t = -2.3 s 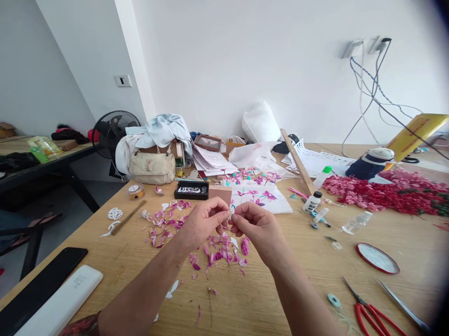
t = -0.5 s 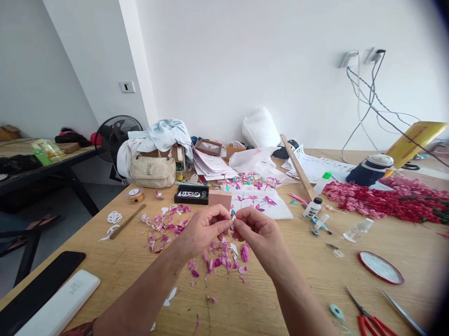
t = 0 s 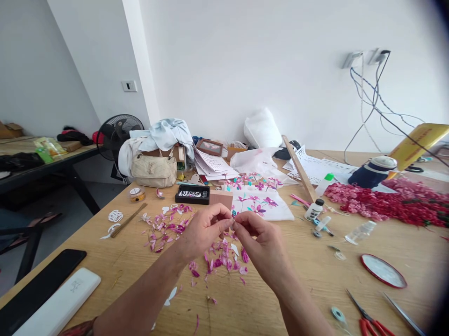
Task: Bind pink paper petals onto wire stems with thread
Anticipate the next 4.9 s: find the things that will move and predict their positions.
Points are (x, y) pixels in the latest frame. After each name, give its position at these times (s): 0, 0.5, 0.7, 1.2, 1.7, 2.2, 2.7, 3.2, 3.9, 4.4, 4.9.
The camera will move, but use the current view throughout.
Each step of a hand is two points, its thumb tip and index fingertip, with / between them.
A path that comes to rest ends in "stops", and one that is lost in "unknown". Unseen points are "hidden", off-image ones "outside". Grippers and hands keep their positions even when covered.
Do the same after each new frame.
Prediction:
left hand: (236, 220)/(232, 225) (237, 224)/(233, 228) (237, 223)/(233, 228) (236, 217)/(236, 222) (234, 218)/(232, 225) (232, 217)/(229, 224) (232, 212)/(232, 222) (231, 212)/(227, 221) (233, 215)/(233, 223) (230, 211)/(228, 226) (227, 212)/(226, 222)
right hand: (235, 225)/(231, 230) (235, 226)/(234, 232) (234, 225)/(235, 233) (238, 218)/(242, 223) (237, 217)/(242, 222) (234, 218)/(238, 224) (236, 215)/(240, 224) (238, 221)/(236, 213) (237, 216)/(238, 219) (240, 225)/(227, 224) (233, 218)/(234, 225)

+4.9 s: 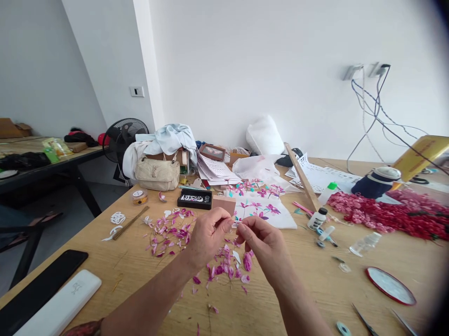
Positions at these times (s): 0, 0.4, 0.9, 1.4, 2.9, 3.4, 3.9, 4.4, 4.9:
small white paper petal piece: (236, 224) (234, 224) (236, 224) (237, 229) outside outside outside stops
thin yellowish wire stem: hidden hidden hidden hidden hidden (278, 282) (294, 293) (284, 280) (278, 278)
right hand: (238, 224)/(238, 231) (233, 225)/(235, 235) (239, 225)/(239, 229) (240, 226)/(241, 232) outside outside (304, 298)/(300, 294) (288, 275)/(290, 287) (281, 272)/(282, 285)

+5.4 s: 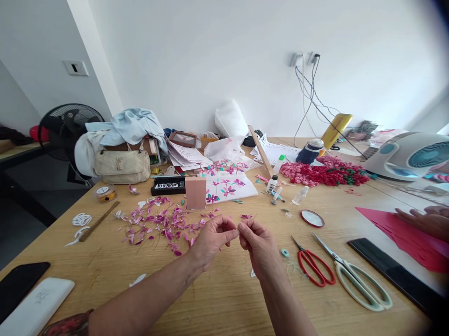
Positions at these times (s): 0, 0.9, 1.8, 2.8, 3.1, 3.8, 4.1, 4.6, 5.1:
thin yellowish wire stem: (239, 231) (233, 228) stops
left hand: (240, 231)/(235, 232) (235, 226)/(231, 229) (236, 227)/(233, 228) (231, 231)/(229, 232) (230, 228)/(224, 233) (227, 226)/(222, 232) (225, 226)/(221, 232) (230, 229)/(226, 237) (229, 228)/(224, 236)
right hand: (239, 222)/(240, 231) (236, 223)/(236, 228) (234, 224)/(235, 228) (233, 226)/(234, 232) (231, 226)/(232, 234) (247, 221)/(247, 226) (261, 218)/(258, 224) (232, 226)/(233, 232) (236, 223)/(235, 231)

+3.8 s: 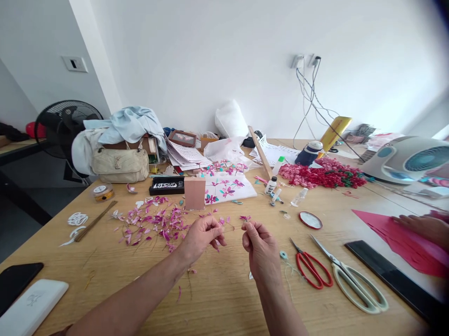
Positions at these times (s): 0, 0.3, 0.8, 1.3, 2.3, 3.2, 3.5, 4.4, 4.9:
right hand: (246, 222)/(246, 228) (261, 219)/(258, 226) (232, 228)/(232, 234) (235, 224)/(234, 232) (234, 227)/(231, 235) (232, 229)/(234, 238) (231, 231)/(235, 243) (228, 231)/(232, 243) (233, 227)/(235, 239)

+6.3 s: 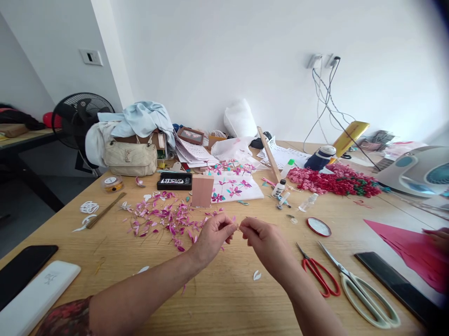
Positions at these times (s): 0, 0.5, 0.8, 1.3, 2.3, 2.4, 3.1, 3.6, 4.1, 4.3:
left hand: (239, 224)/(234, 232) (239, 235)/(243, 239) (238, 233)/(237, 236) (236, 233)/(237, 227) (236, 226)/(234, 232) (237, 225)/(233, 234) (238, 226)/(234, 233) stops

